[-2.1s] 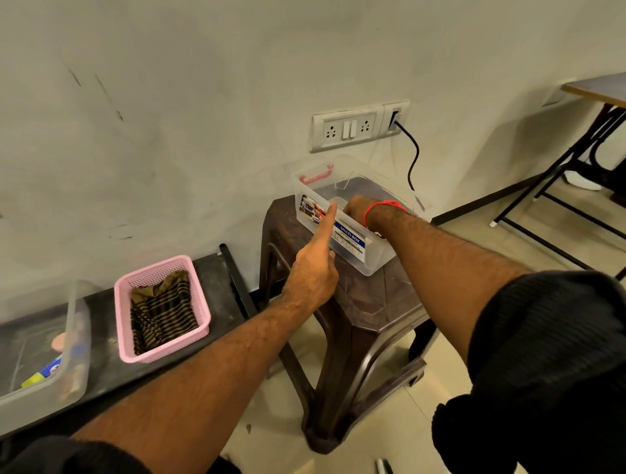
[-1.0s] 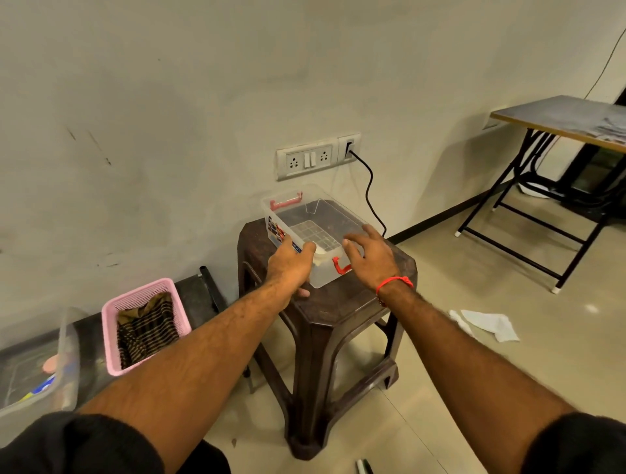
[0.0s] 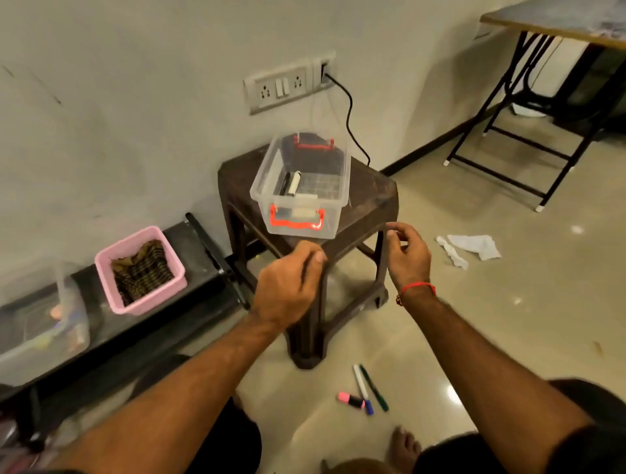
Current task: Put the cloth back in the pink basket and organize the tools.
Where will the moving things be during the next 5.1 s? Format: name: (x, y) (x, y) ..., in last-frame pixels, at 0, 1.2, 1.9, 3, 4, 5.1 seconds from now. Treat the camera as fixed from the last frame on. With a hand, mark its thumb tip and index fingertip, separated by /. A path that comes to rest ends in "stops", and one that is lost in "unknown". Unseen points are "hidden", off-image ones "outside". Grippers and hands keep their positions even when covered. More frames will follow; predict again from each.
pink and black highlighter: (350, 400) (353, 404) (365, 298) (298, 195) (294, 190) (294, 190)
white marker with blue cap: (363, 389) (359, 382) (382, 308) (337, 162) hidden (306, 192)
left hand: (318, 251)/(319, 255) (340, 412)/(346, 393) (358, 307)/(354, 298) (308, 185)/(298, 178) (269, 172)/(280, 169) (364, 264)/(366, 259)
right hand: (393, 236)/(386, 228) (364, 392)/(369, 387) (378, 310)/(381, 312) (332, 159)/(334, 149) (317, 194)/(321, 186) (386, 234)/(380, 232)

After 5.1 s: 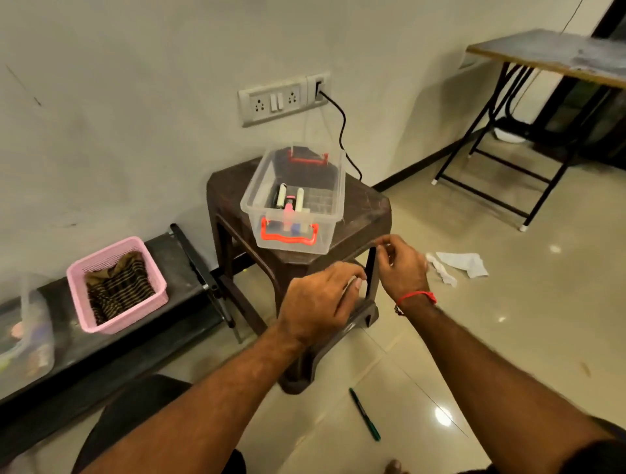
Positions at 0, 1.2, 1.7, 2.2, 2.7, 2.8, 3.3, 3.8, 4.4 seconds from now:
green pen: (365, 414) (358, 405) (362, 353) (383, 241) (343, 219) (335, 215) (300, 196) (285, 191) (263, 183)
left hand: (359, 283)/(361, 278) (340, 404)/(341, 388) (346, 359)/(349, 346) (296, 221)/(306, 216) (247, 196)/(242, 184) (249, 195)/(246, 188) (247, 193)/(237, 180) (249, 196)/(244, 188) (249, 197)/(245, 180)
right hand: (380, 252)/(374, 249) (368, 421)/(374, 414) (364, 374)/(365, 372) (380, 249)/(387, 236) (304, 181)/(305, 184) (304, 187)/(307, 187) (315, 184)/(310, 181) (309, 213)/(311, 208) (323, 195)/(333, 173)

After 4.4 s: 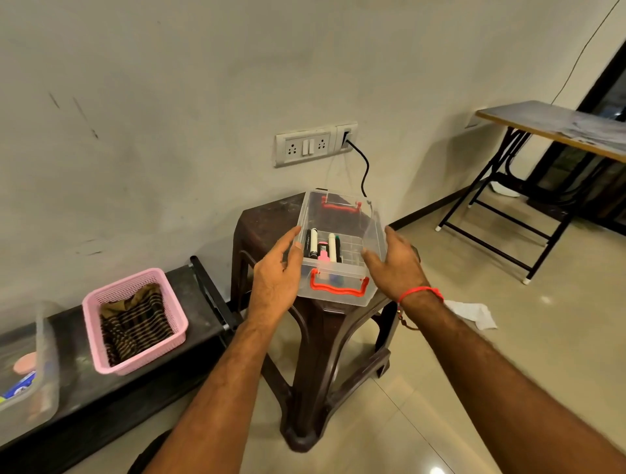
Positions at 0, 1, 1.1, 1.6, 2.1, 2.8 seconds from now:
clear plastic box with red handles: (338, 246) (329, 225) (325, 232) (324, 218) stops
left hand: (296, 243)/(291, 225) (339, 255)/(311, 223) (336, 252)/(311, 224) (340, 234)/(316, 211) (340, 231)/(316, 208) (293, 281)/(266, 238)
right hand: (368, 246)/(376, 225) (381, 221)/(381, 208) (375, 216)/(374, 206) (368, 212)/(373, 204) (369, 209)/(368, 205) (358, 235)/(363, 216)

